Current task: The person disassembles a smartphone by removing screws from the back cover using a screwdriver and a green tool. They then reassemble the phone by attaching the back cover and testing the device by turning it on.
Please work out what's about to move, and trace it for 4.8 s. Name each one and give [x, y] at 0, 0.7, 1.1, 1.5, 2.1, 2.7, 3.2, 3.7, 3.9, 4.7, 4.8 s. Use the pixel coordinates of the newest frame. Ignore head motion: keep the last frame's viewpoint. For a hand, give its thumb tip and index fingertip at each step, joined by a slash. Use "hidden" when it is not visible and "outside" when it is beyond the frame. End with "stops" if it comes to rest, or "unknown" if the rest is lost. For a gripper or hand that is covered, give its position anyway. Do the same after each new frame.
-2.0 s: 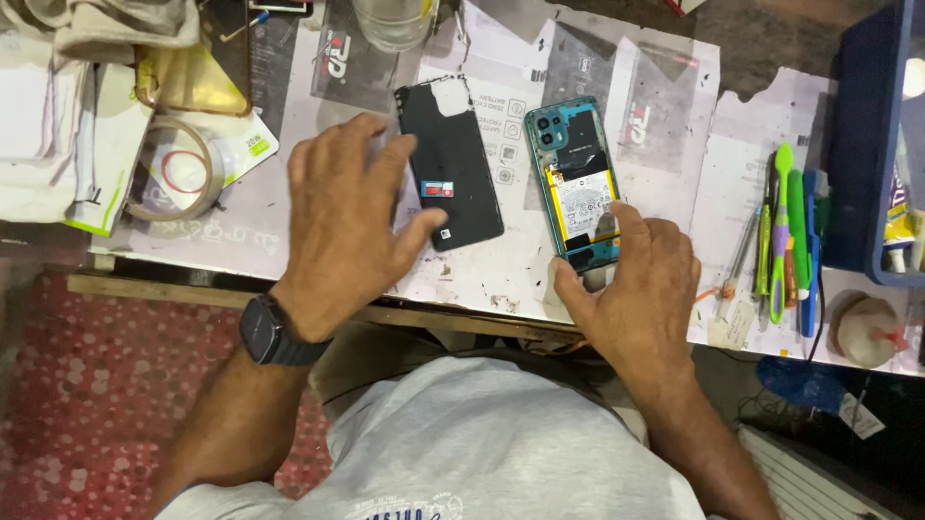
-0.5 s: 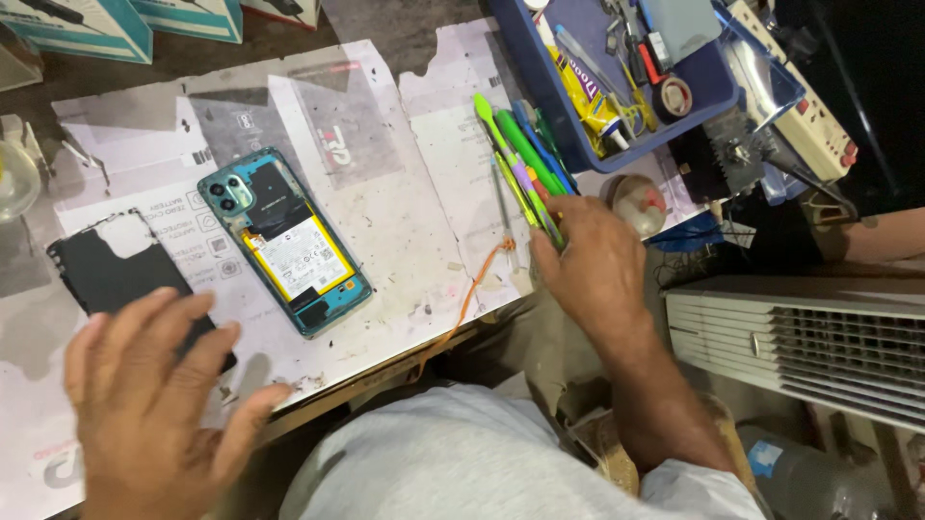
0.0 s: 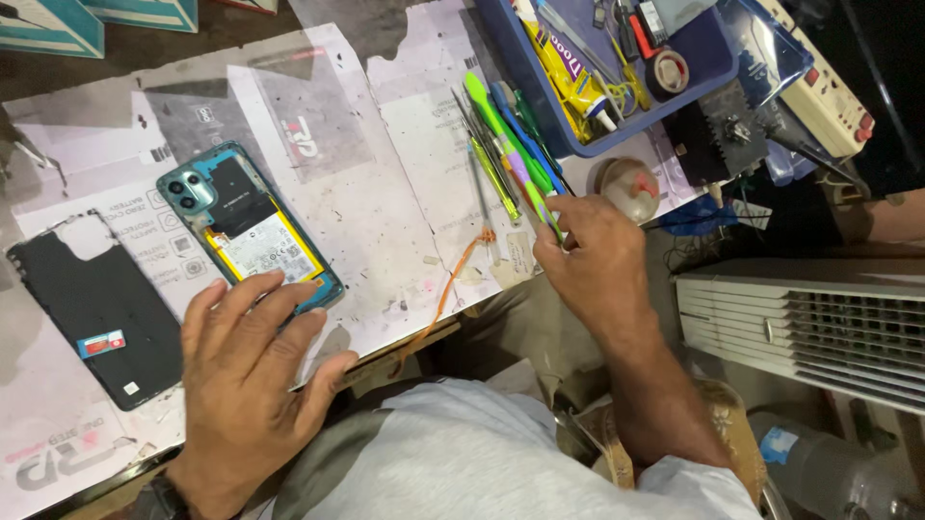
red and yellow screwdriver: [526, 179] [520, 192] [547, 195] [391, 206] [395, 211] [410, 214] [416, 217] [374, 216] [310, 255] [175, 313] [173, 312]
left hand: [349, 357]/[318, 315] [389, 362]/[371, 323] [296, 377]/[262, 344] [173, 348]/[126, 302] [235, 282]/[160, 188] [220, 274]/[160, 176] [165, 296]/[143, 245] outside [18, 393]/outside [61, 395]/[41, 369] [60, 395]/[37, 367]
right hand: [542, 230]/[550, 204] [519, 212]/[539, 203] [547, 220]/[550, 194] [402, 266]/[378, 216] [398, 232]/[383, 209] [410, 231]/[392, 208] [412, 243]/[399, 210] [350, 240]/[350, 168] [280, 277]/[275, 207] [164, 334]/[116, 294] [164, 332]/[112, 292]

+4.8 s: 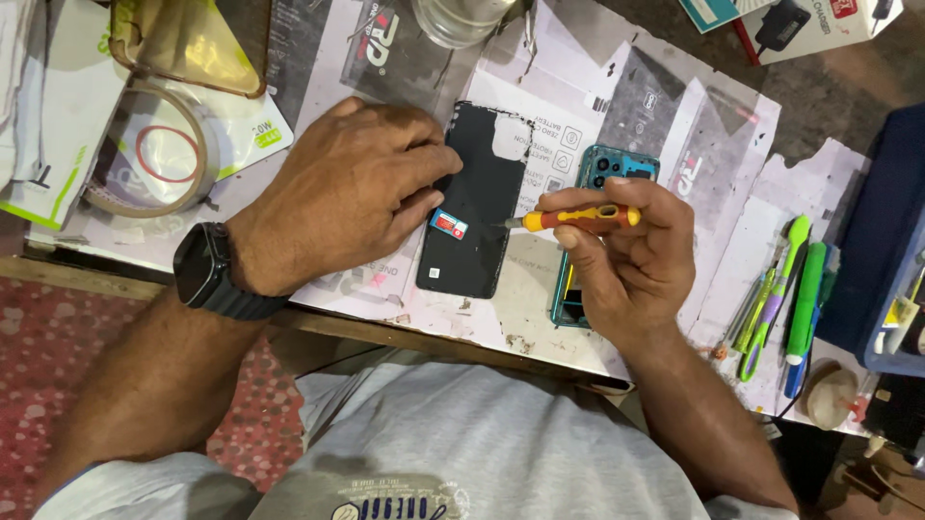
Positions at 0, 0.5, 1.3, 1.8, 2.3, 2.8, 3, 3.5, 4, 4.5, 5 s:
red and yellow screwdriver: [572, 220] [564, 212] [658, 253] [703, 277] [721, 284] [714, 278] [708, 283] [702, 281] [749, 299] [743, 339] [720, 339]
left hand: [434, 203]/[451, 171] [443, 193]/[446, 170] [551, 253]/[552, 228] [585, 255]/[579, 244] [599, 260]/[598, 245] [599, 254]/[597, 242] [601, 251]/[594, 241] [593, 241]/[590, 235] [580, 278]/[613, 207] [571, 331]/[613, 238] [564, 335]/[614, 253]
right hand: [566, 233]/[612, 189] [554, 226]/[597, 181] [649, 266]/[724, 232] [684, 286]/[784, 261] [707, 297]/[806, 275] [693, 288]/[793, 270] [682, 293]/[787, 277] [673, 290]/[778, 279] [733, 303]/[833, 301] [736, 345]/[817, 327] [704, 345]/[781, 331]

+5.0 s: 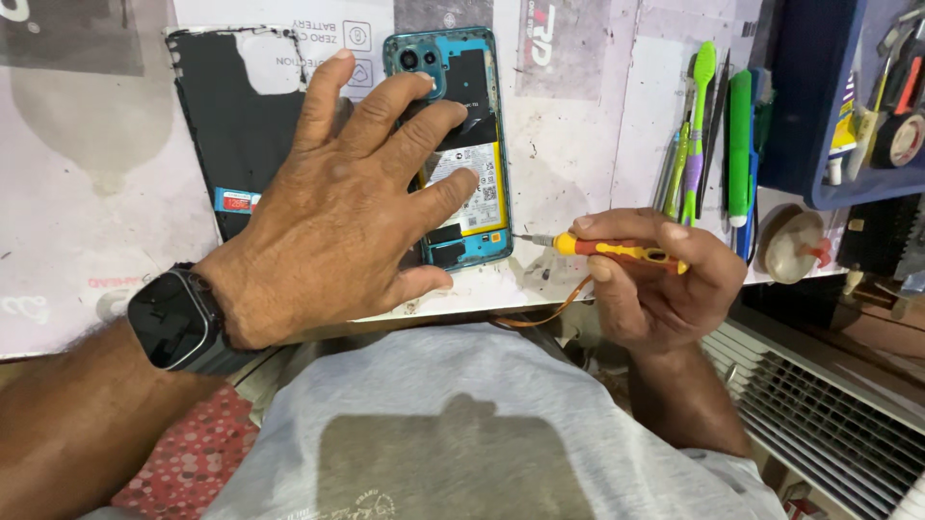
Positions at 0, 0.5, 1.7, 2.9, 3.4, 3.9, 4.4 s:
red and yellow screwdriver: [610, 250] [604, 250] [591, 258] [566, 270] stops
right hand: [600, 259]/[671, 225] [597, 255]/[663, 225] [576, 257]/[640, 233] [559, 273]/[595, 265] [559, 276]/[599, 267] [551, 285]/[588, 262] [571, 279]/[598, 249]

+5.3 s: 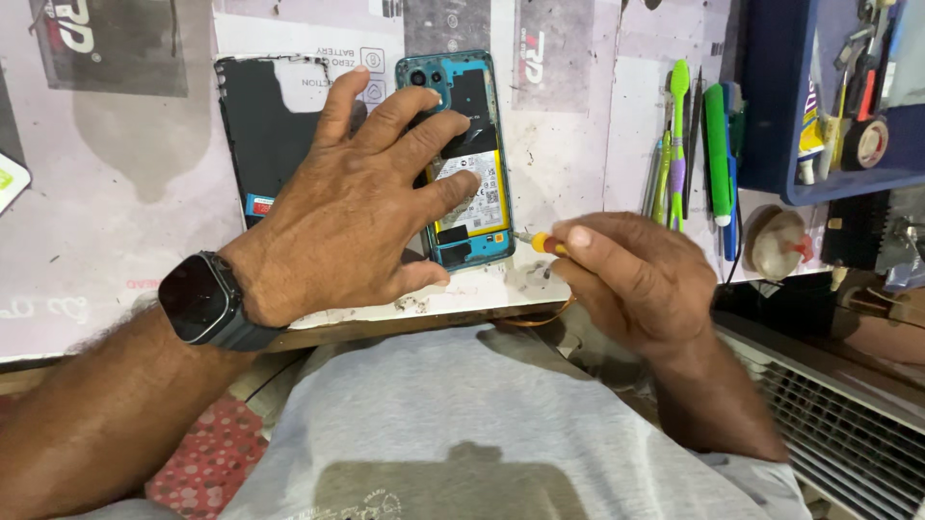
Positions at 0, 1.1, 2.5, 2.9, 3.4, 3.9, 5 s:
red and yellow screwdriver: [556, 247] [555, 232] [558, 228] [552, 234] [550, 238] [552, 238] [561, 247]
left hand: [440, 284]/[467, 185] [439, 269]/[464, 168] [439, 272]/[474, 168] [442, 271]/[475, 167] [439, 269]/[472, 165] stops
right hand: [549, 264]/[577, 222] [553, 243]/[577, 208] [561, 238]/[580, 201] [554, 253]/[568, 214] [556, 247]/[572, 209] [550, 251]/[571, 213] [556, 261]/[573, 221]

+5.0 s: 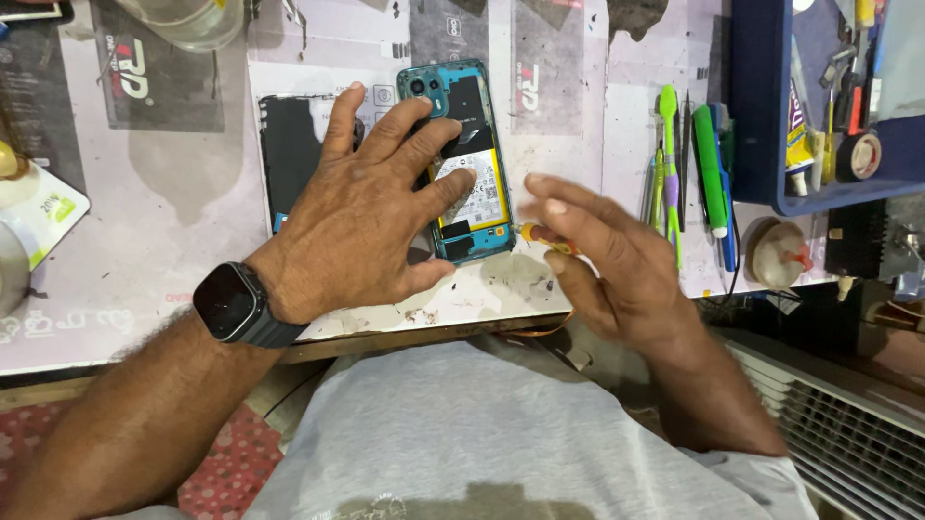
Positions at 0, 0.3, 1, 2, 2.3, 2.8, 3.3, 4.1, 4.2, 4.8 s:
red and yellow screwdriver: [545, 237] [537, 228] [538, 226] [546, 222] [484, 200] [303, 200] [303, 198] [385, 218] [390, 219] [458, 243]
teal smartphone with exposed battery: [457, 160] [454, 159] [455, 159] [443, 167] [428, 179] stops
left hand: [445, 274]/[463, 177] [446, 276]/[464, 179] [444, 272]/[465, 177] [442, 279]/[457, 175] [270, 221]/[253, 175] [216, 209]/[211, 177] [217, 202]/[215, 184] [310, 245]/[314, 227] [313, 244]/[311, 231] [364, 251]/[340, 243]
right hand: [544, 252]/[551, 210] [545, 237]/[558, 198] [537, 237]/[552, 196] [540, 229]/[564, 182] [495, 204]/[523, 150] [312, 204]/[279, 145] [313, 203]/[277, 144] [398, 221]/[400, 162] [406, 221]/[409, 164] [467, 249]/[503, 198]

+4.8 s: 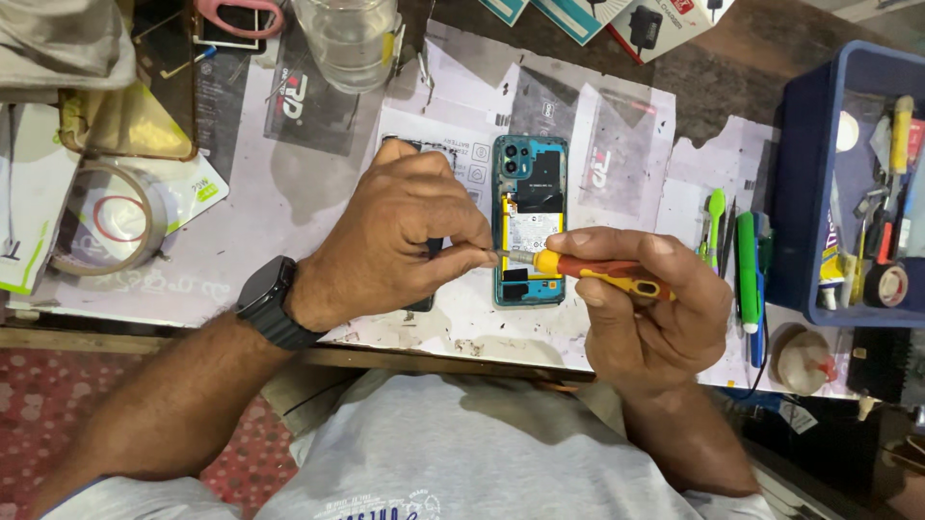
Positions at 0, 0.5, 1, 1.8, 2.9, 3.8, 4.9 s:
red and yellow screwdriver: [596, 272] [587, 269] [581, 267] [572, 262] [639, 322] [634, 317] [631, 313]
left hand: [495, 266]/[479, 254] [496, 265]/[479, 256] [496, 264]/[467, 257] [490, 245]/[469, 241] [490, 328]/[521, 277] [488, 326]/[521, 278] [494, 317]/[525, 280]
right hand: [592, 279]/[657, 241] [586, 278]/[650, 236] [578, 274]/[637, 235] [568, 271]/[621, 234] [632, 326]/[675, 304] [625, 322]/[666, 299] [616, 318]/[674, 288]

